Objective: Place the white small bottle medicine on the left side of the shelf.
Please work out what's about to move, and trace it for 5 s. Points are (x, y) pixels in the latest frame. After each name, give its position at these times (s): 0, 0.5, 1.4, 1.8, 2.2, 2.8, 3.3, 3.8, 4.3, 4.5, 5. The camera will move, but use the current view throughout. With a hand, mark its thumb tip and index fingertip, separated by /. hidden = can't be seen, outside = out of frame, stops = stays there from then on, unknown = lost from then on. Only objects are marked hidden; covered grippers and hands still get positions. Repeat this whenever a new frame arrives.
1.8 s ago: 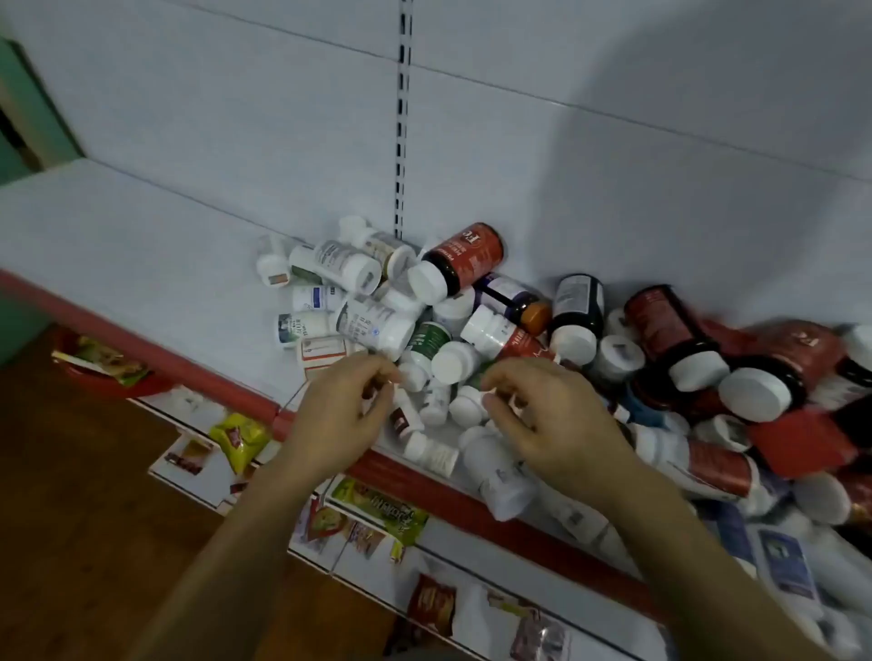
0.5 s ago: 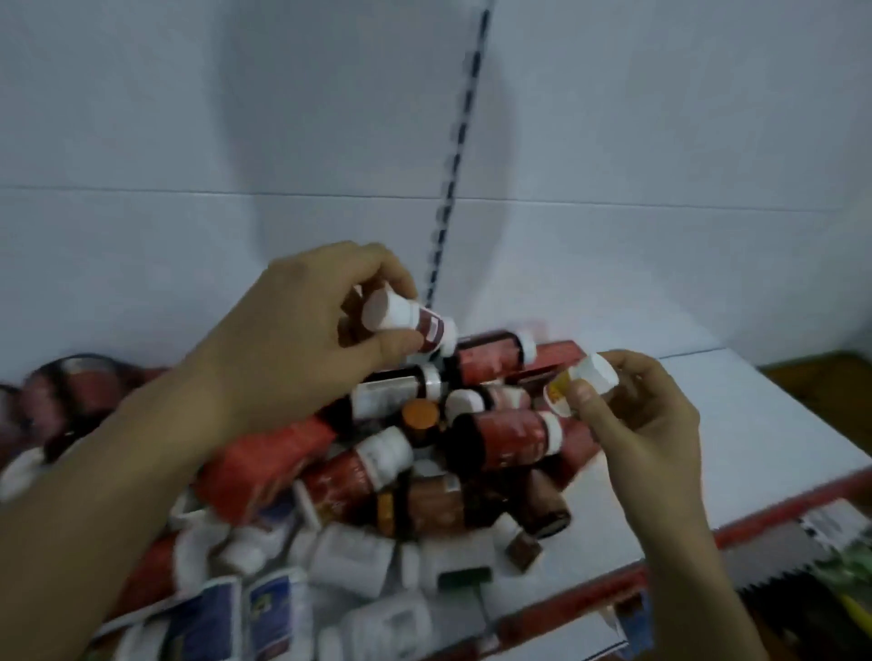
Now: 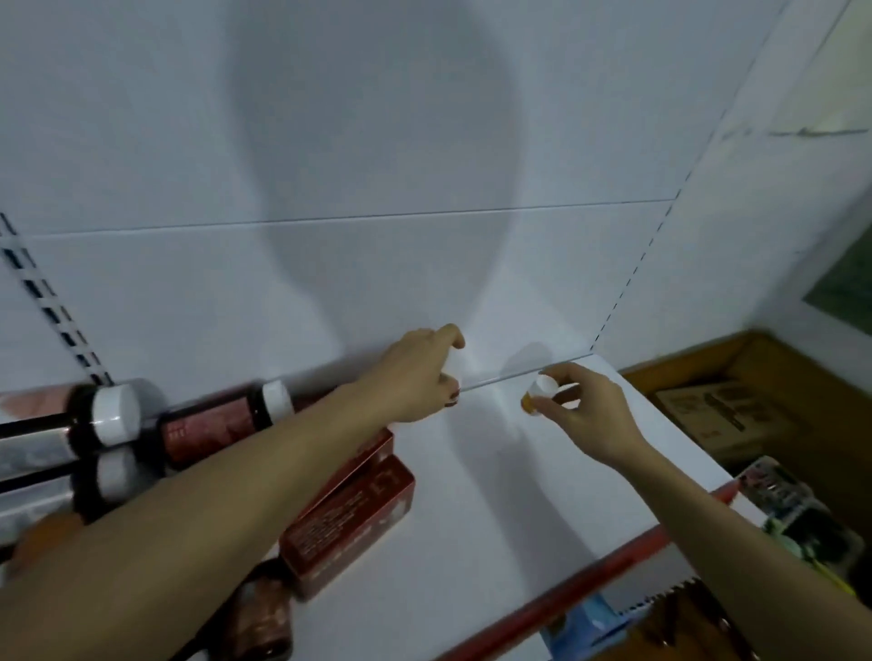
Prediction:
small white bottle with maroon label: (367, 387) (501, 371) stops
small white bottle with yellow label: (540, 394) (542, 368) stops
red medicine box: (349, 525) (378, 510) (425, 486) (455, 395) (93, 432) hidden hidden hidden hidden hidden hidden
red medicine box: (352, 466) (348, 466) (342, 466) (300, 387) outside hidden hidden hidden hidden hidden hidden
left hand: (452, 379)/(459, 345) (494, 376)/(492, 374) (359, 466)/(347, 413) (282, 409)/(269, 368) outside unknown
right hand: (529, 398)/(538, 386) (538, 372)/(550, 361) (443, 508)/(447, 454) (468, 429)/(474, 404) (51, 515)/(138, 439) unknown

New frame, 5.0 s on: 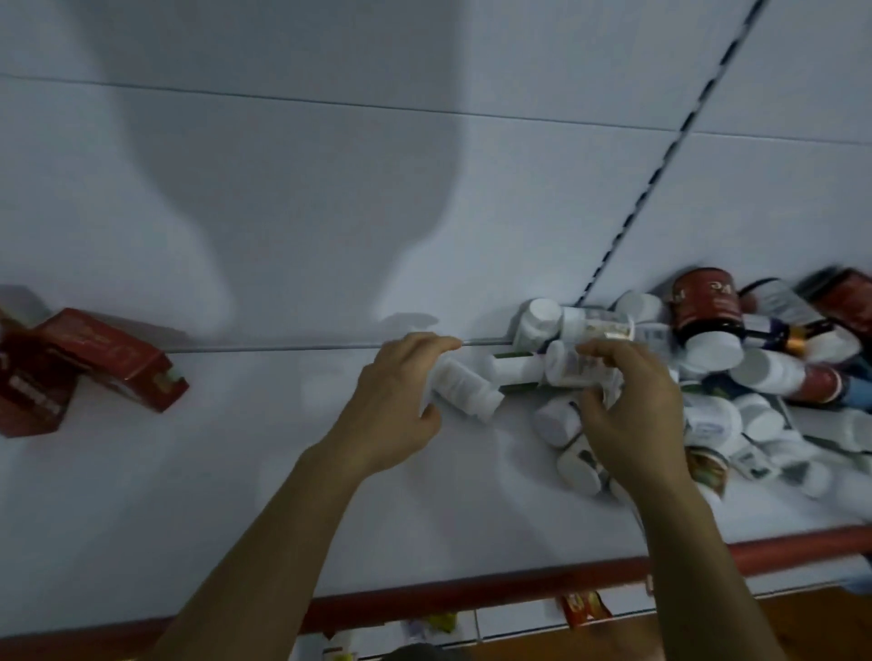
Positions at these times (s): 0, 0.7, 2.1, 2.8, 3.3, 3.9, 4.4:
white bottle with orange cap sticker: (466, 388) (447, 377) (478, 346) outside outside outside outside
white jar with barcode and cap sticker: (579, 365) (590, 329) hidden hidden hidden hidden hidden
white bottle with green label: (514, 369) (514, 369) (602, 329) outside outside outside outside
left hand: (431, 406)/(457, 346) (467, 390)/(454, 358) (497, 347)/(472, 314) outside outside outside outside
right hand: (589, 392)/(581, 351) (557, 353)/(586, 304) (602, 332)/(633, 310) outside outside outside outside

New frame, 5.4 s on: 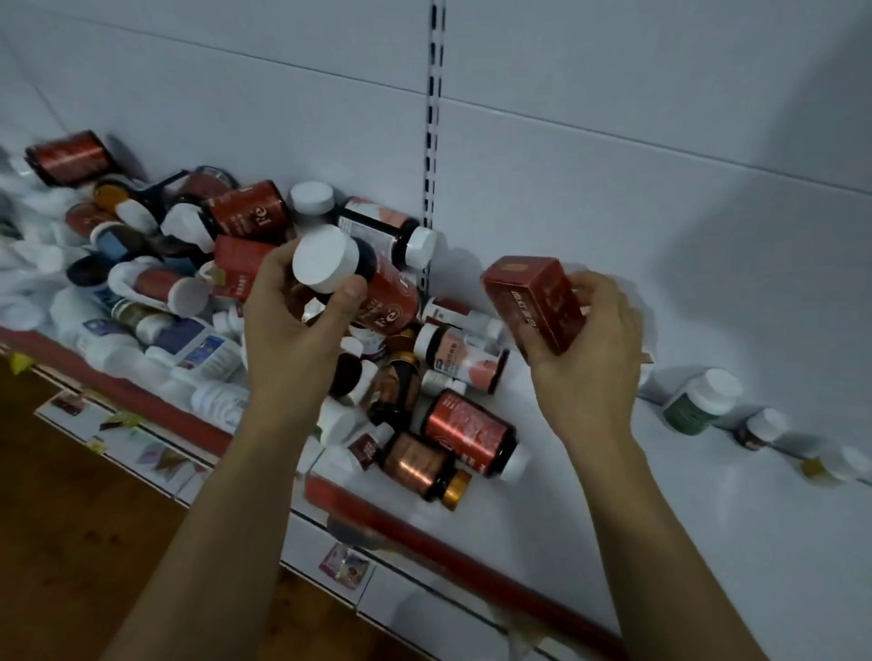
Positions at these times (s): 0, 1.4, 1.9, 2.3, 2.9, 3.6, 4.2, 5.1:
red medicine box: (535, 305) outside outside outside outside stops
red Fe bottle with white cap: (357, 279) outside outside outside outside stops
white bottle with blue-purple label: (30, 157) (30, 157) (30, 157) (30, 157) (30, 157) (30, 148) outside outside
white jar with gold label: hidden hidden hidden hidden outside (4, 149) outside outside
left hand: (358, 279)/(324, 245) outside outside outside outside outside/(12, 116) outside outside
right hand: (516, 319)/(563, 279) outside outside outside outside (30, 164)/(51, 153) outside outside

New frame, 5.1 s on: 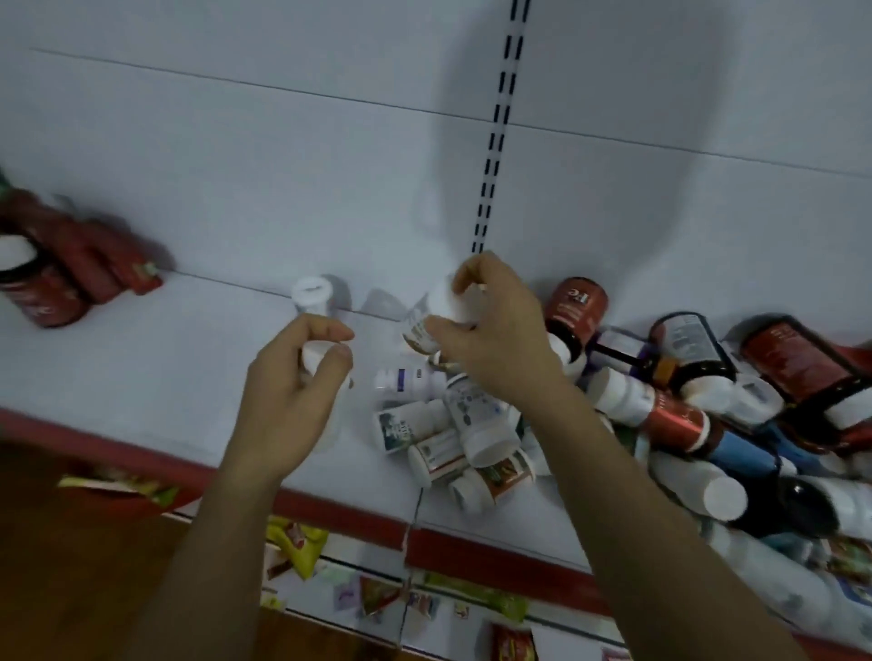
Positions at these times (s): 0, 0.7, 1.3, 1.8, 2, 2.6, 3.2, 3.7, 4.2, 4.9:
white bottle with blue-purple label: (327, 382) (268, 326) (443, 296) outside outside outside outside outside outside hidden
white jar with gold label: (439, 318) (403, 319) stops
white bottle with blue stripe and cap sticker: (409, 382) (401, 370) (626, 355) outside outside outside outside outside outside hidden
left hand: (341, 348)/(354, 342) (287, 281)/(301, 279) (425, 277)/(436, 240) outside outside outside outside outside outside outside
right hand: (430, 319)/(457, 292) (424, 369)/(408, 340) (638, 366)/(670, 350) outside outside outside outside outside outside outside

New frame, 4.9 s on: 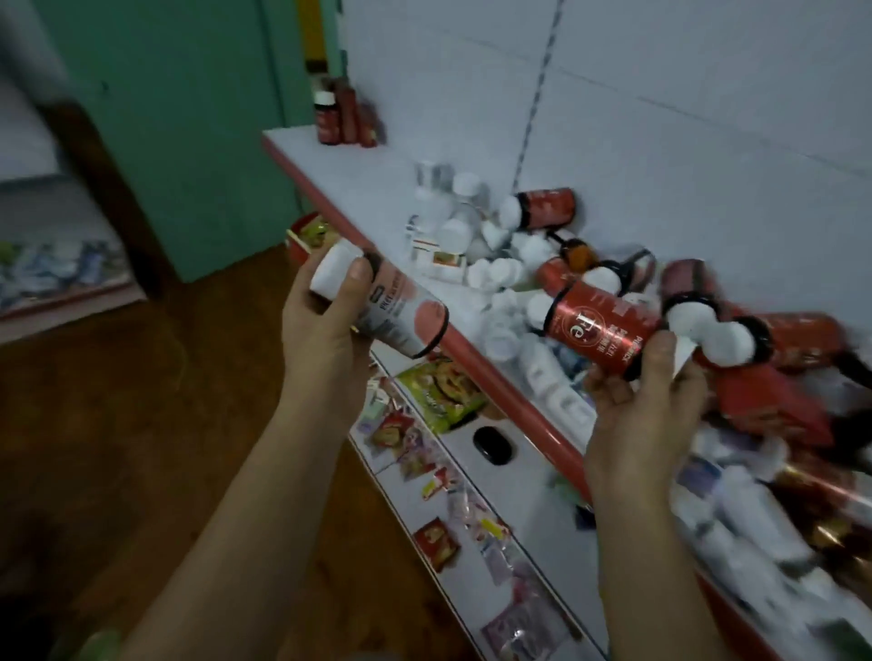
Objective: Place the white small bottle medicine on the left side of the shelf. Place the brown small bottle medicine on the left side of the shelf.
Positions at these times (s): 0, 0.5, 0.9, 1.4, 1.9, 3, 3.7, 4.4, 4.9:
white jar with barcode and cap sticker: (433, 176) (433, 176) (433, 176) (433, 176) (433, 176) (458, 161) (495, 230) outside outside
white jar with gold label: (467, 194) (467, 194) (467, 194) (467, 194) (467, 194) (467, 192) (452, 130) (798, 410) outside
red Fe bottle with white cap: (610, 331) (310, 203) (284, 123) (346, 130) (345, 135) (345, 135) hidden hidden hidden
dark bottle with pink-white label: (381, 300) (138, 193) (159, 109) (282, 93) (292, 74) hidden hidden hidden hidden
left hand: (365, 265)/(353, 248) (121, 170)/(101, 158) (142, 85)/(125, 82) (292, 87)/(284, 78) (302, 69)/(305, 65) (460, 200)/(473, 184) (446, 119)/(471, 112) (812, 415)/(868, 388) outside
right hand: (659, 337)/(657, 339) (318, 164)/(325, 181) (281, 84)/(294, 95) (328, 106)/(341, 96) (366, 115)/(376, 105) (445, 133)/(463, 144) (486, 200)/(490, 218) outside outside

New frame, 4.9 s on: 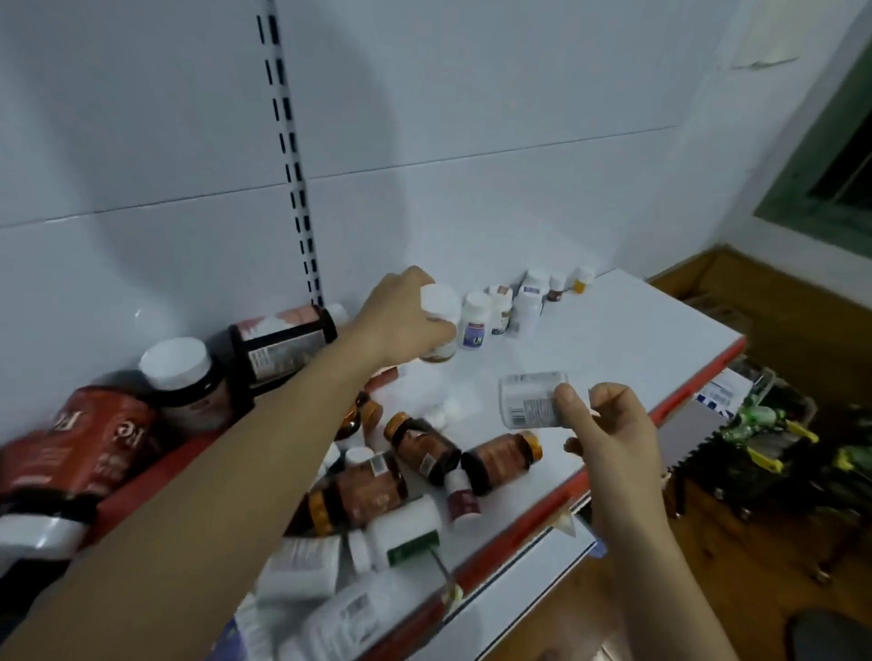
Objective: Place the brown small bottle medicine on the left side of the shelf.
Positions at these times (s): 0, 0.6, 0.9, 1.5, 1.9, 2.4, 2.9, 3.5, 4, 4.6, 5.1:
white jar with barcode and cap sticker: (537, 401) (461, 348) stops
small white bottle with yellow label: (444, 413) (444, 413) (445, 413) (383, 347) (370, 352) (573, 272) (586, 295) stops
small white bottle with maroon label: (462, 497) (462, 497) (462, 497) (448, 494) (453, 351) (608, 272) (605, 287) stops
brown bottle with gold cap: (500, 461) (500, 461) (500, 461) (500, 461) (500, 461) (500, 461) (500, 461) (495, 441) (437, 509) outside (433, 391)
brown bottle with gold cap: (422, 447) (422, 447) (422, 447) (422, 447) (422, 447) (422, 447) (422, 447) (422, 447) (419, 424) (406, 401) (525, 382)
left hand: (447, 331)/(434, 292) (432, 337)/(413, 308) (460, 418)/(440, 401) (396, 357)/(371, 324) (382, 355)/(361, 327) (581, 277)/(575, 258) (597, 301)/(575, 286) (535, 412)/(486, 397) (489, 468)/(439, 473) outside (460, 392)/(430, 360)
right hand: (563, 386)/(588, 413) (461, 366)/(471, 338) (476, 352)/(486, 331) (456, 509)/(416, 470) (450, 363)/(444, 345) (609, 273)/(611, 265) (608, 288)/(605, 267) (559, 330)/(555, 309) (417, 441)/(390, 407) (401, 400)/(402, 358) (517, 387)/(537, 345)

